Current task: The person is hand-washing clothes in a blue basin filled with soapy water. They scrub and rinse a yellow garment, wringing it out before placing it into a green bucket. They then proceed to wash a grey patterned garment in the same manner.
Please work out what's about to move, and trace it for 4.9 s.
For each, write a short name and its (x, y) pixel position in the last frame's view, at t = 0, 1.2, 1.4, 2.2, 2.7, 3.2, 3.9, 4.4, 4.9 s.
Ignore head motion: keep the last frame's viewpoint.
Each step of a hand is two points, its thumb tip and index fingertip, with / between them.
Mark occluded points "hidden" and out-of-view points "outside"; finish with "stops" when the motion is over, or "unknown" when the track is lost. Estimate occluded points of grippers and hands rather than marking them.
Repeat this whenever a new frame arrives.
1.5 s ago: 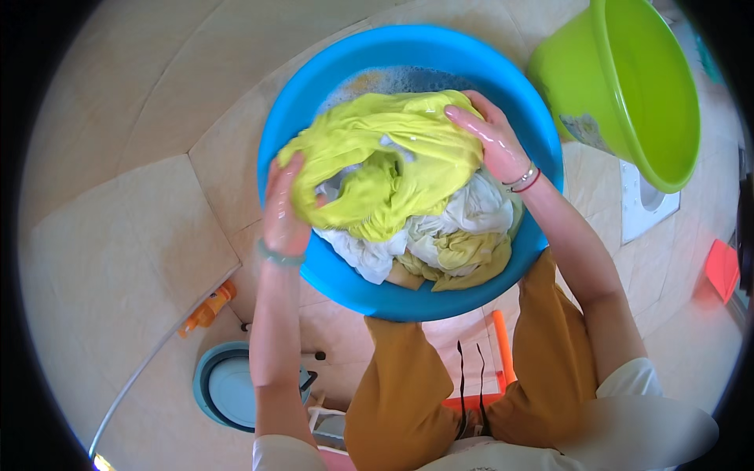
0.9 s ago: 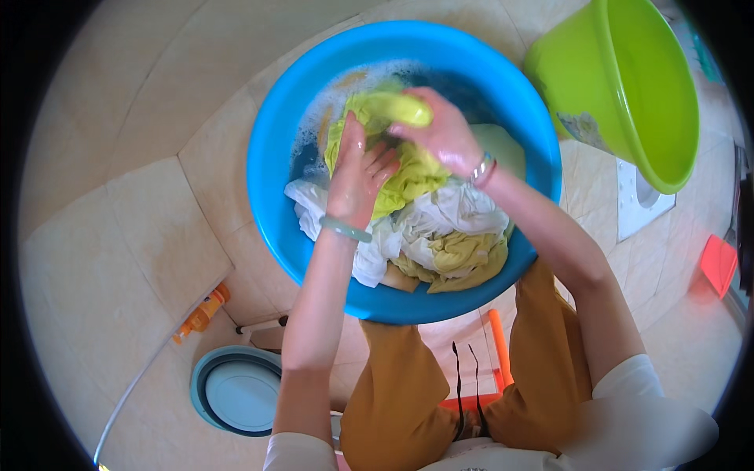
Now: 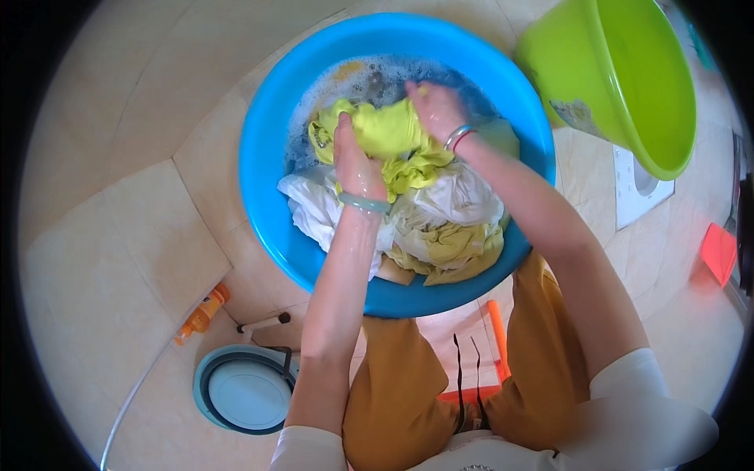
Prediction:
bright yellow garment: (383, 138) (392, 153) (388, 133) (348, 149) (366, 155) (323, 170) (386, 152) (376, 152) (386, 152)
left hand: (343, 121)/(357, 114) (355, 126)/(368, 113) (330, 119)/(352, 104) (302, 107)/(329, 103) (306, 158)/(322, 137) (291, 187)/(277, 162) (341, 157)/(330, 139) (336, 149)/(315, 136) (320, 138)/(346, 132)
right hand: (405, 89)/(419, 100) (381, 112)/(387, 115) (423, 80)/(433, 79) (305, 237)/(318, 219) (386, 106)/(392, 107) (374, 168)/(352, 114) (417, 107)/(429, 73) (404, 106)/(413, 86) (321, 233)/(329, 216)

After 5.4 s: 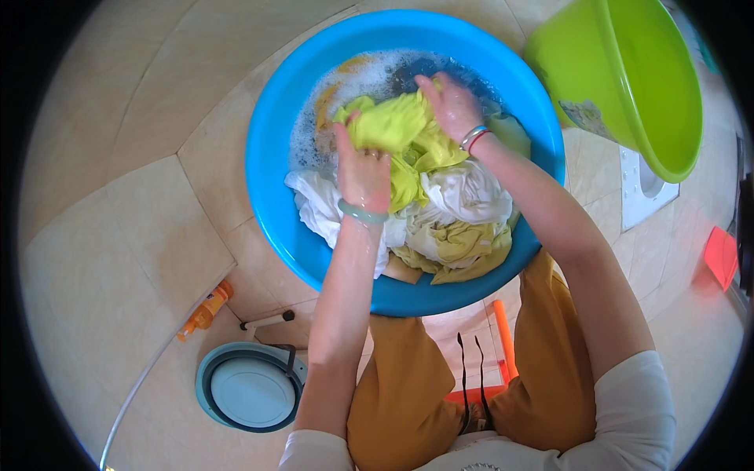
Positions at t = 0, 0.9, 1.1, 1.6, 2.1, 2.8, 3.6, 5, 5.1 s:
bright yellow garment: (397, 138) (389, 142) (394, 164) (366, 167) (405, 144) (382, 134) (346, 166) (397, 161) (396, 161)
left hand: (339, 126)/(358, 115) (329, 129)/(361, 113) (331, 153)/(358, 135) (269, 182)/(276, 165) (385, 159)/(371, 115) (365, 114)/(355, 96) (376, 128)/(391, 119) (359, 132)/(377, 123) (370, 131)/(384, 123)
right hand: (414, 93)/(425, 90) (332, 200)/(344, 191) (388, 121)/(398, 120) (435, 121)/(445, 120) (466, 117)/(466, 107) (401, 108)/(392, 90) (380, 136)/(387, 141) (366, 128)/(371, 119) (386, 112)/(394, 95)

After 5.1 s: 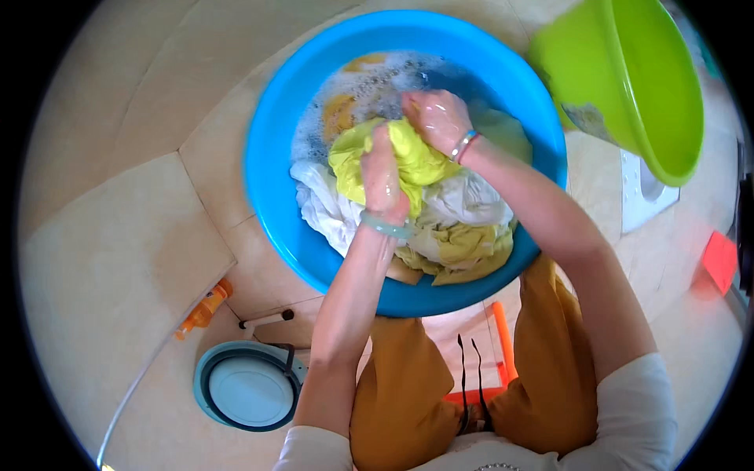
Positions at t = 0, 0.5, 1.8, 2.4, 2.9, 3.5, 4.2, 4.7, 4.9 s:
bright yellow garment: (403, 159) (404, 142) (403, 135) (393, 156) (390, 132) (412, 138) (393, 141) (419, 138) (407, 140)
left hand: (378, 128)/(392, 121) (380, 106)/(378, 89) (368, 111)/(370, 99) (356, 125)/(385, 122) (348, 122)/(372, 119) (386, 110)/(375, 93) (337, 110)/(376, 111) (382, 105)/(396, 99) (375, 114)/(367, 98)
right hand: (394, 109)/(403, 93) (432, 100)/(427, 84) (425, 93)/(433, 77) (344, 238)/(354, 224) (351, 167)/(367, 170) (443, 105)/(449, 93) (336, 199)/(354, 189) (440, 80)/(446, 79) (432, 116)/(435, 100)

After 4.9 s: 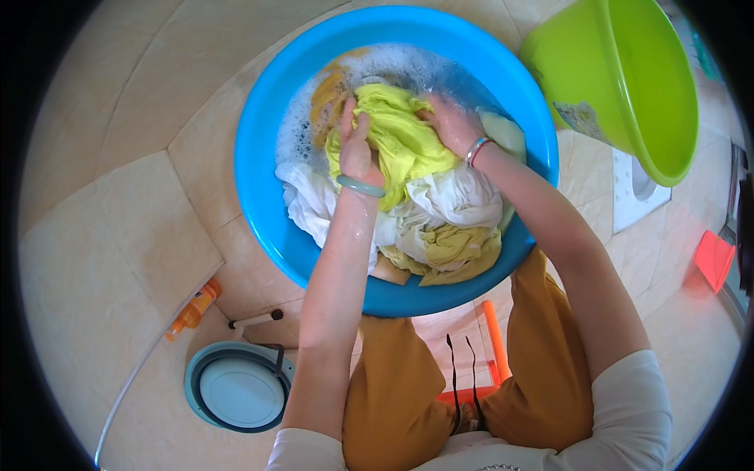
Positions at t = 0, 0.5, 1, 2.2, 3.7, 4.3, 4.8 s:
bright yellow garment: (397, 139) (374, 154) (410, 162) (391, 154) (373, 159) (357, 153) (392, 149)
left hand: (364, 112)/(356, 96) (317, 113)/(357, 104) (384, 140)/(407, 136) (346, 110)/(361, 101) (395, 134)/(406, 134) (369, 128)/(383, 134) (363, 138)/(377, 146)
right hand: (422, 115)/(426, 98) (329, 241)/(346, 229) (418, 88)/(421, 100) (412, 144)/(415, 114) (389, 97)/(399, 112) (361, 159)/(374, 159) (349, 182)/(368, 183)

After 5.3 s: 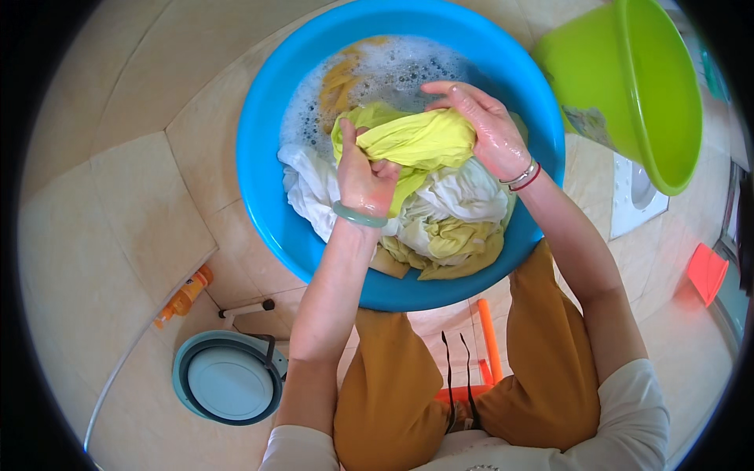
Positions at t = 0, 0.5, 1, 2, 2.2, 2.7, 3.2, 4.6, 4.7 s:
bright yellow garment: (410, 144) (387, 151) (436, 142) (407, 132) (402, 128) (404, 143) (418, 124) (350, 165) (315, 128)
left hand: (345, 117)/(369, 131) (341, 148)/(333, 139) (374, 149)/(358, 142) (347, 109)/(344, 97) (358, 108)/(341, 82) (395, 121)/(390, 104) (380, 124)/(379, 101) (239, 125)/(235, 82) (154, 121)/(166, 65)
right hand: (454, 92)/(428, 92) (394, 154)/(387, 140) (510, 113)/(510, 126) (458, 134)/(464, 79) (452, 143)/(460, 81) (423, 123)/(412, 109) (477, 110)/(475, 101) (467, 104)/(452, 16) (483, 81)/outside

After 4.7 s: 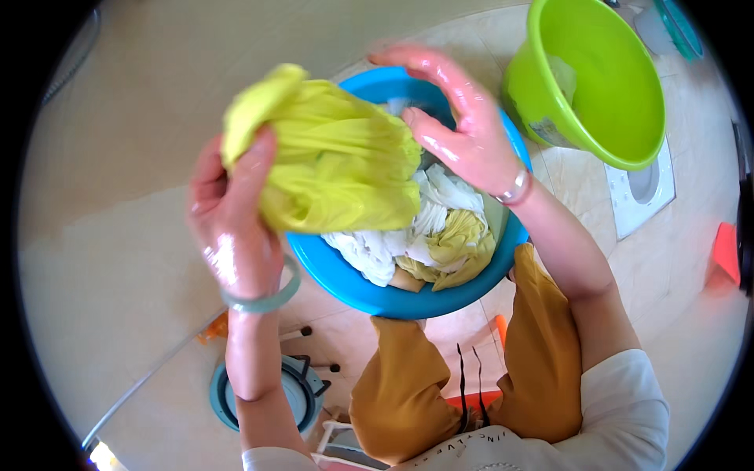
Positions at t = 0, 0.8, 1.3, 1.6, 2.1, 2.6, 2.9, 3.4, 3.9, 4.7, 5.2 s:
bright yellow garment: (330, 153) (395, 181) (420, 185) (413, 185) (404, 211) (401, 155) (414, 163) (420, 176) (420, 194) (398, 177) (400, 168)
left hand: (269, 146)/(270, 126) (330, 184)/(327, 177) (376, 173)/(383, 175) (395, 191)/(394, 190) (333, 244)/(365, 198) (385, 153)/(361, 131) (404, 157)/(383, 141) (382, 163)/(395, 147) (389, 158)/(404, 152) (363, 153)/(383, 142) (354, 151)/(385, 146)
right hand: (417, 121)/(396, 77) (437, 128)/(423, 127) (458, 197)/(440, 173) (437, 219)/(433, 206) (430, 182)/(405, 156) (432, 155)/(421, 117) (435, 152)/(422, 129) (375, 235)/(357, 218) (382, 150)/(388, 152) (398, 172)/(391, 167) (357, 223)/(366, 217)

